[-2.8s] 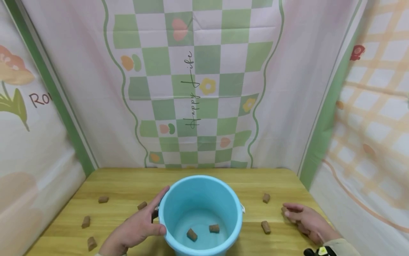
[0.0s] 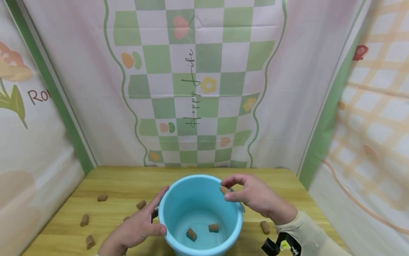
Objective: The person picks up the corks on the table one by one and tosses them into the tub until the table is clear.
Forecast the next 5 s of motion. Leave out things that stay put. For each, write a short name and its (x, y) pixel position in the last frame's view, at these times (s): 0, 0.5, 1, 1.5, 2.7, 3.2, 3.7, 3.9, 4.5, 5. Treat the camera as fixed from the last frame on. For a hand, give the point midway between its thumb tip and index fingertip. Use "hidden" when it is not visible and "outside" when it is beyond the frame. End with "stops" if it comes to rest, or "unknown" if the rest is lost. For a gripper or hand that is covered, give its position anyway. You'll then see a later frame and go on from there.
brown cork: (225, 191) (223, 191) (220, 196) (188, 235) stops
right hand: (231, 191) (228, 191) (227, 189) (233, 183) (285, 177) (297, 188) (291, 194) (289, 193) (278, 192) (270, 193)

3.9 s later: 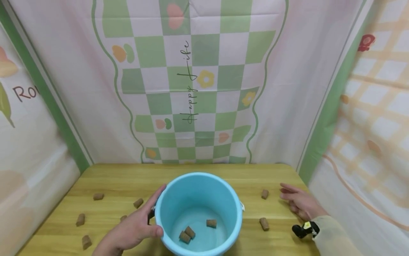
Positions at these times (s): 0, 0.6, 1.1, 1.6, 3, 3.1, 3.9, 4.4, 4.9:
brown cork: (265, 194) (265, 194) (265, 194) (265, 192) (283, 189) (285, 189) (276, 187) (259, 188) (247, 192)
right hand: (289, 190) (278, 189) (270, 190) (270, 192) (292, 188) (294, 187) (284, 186) (267, 189) (254, 193)

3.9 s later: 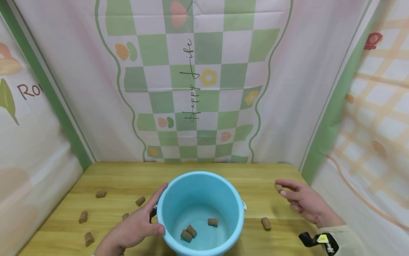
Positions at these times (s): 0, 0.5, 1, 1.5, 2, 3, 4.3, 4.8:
brown cork: (279, 187) (262, 188) (250, 192) (236, 193) (230, 194) (181, 241) stops
right hand: (287, 186) (270, 189) (256, 193) (241, 193) (235, 194) (238, 194) (286, 189) (301, 191)

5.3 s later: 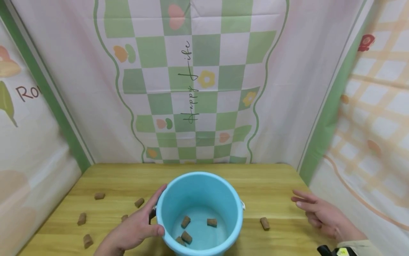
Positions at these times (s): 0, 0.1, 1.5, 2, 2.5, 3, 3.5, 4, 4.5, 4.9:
brown cork: (265, 223) (265, 223) (265, 223) (265, 223) (265, 223) (264, 223) (262, 220) (262, 219) (264, 217) (265, 215)
right hand: (304, 197) (304, 198) (285, 205) (276, 209) (273, 213) (271, 215) (271, 218) (270, 218) (272, 214) (274, 211)

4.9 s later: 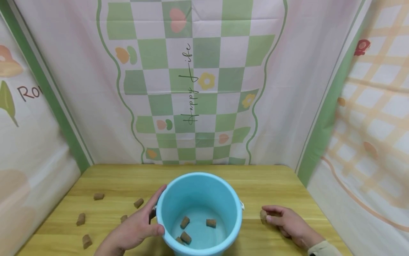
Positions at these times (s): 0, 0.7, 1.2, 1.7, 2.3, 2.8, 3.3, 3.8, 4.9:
brown cork: (263, 215) (265, 206) (263, 193) (258, 182) (246, 180) (235, 183) (232, 185) (196, 226) (196, 226)
right hand: (272, 211) (274, 203) (274, 190) (269, 179) (254, 178) (242, 183) (238, 186) (238, 186) (243, 184)

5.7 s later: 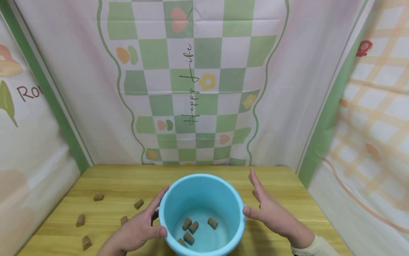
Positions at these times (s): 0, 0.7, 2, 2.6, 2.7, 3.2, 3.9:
right hand: (254, 187) (243, 204) (243, 207) stops

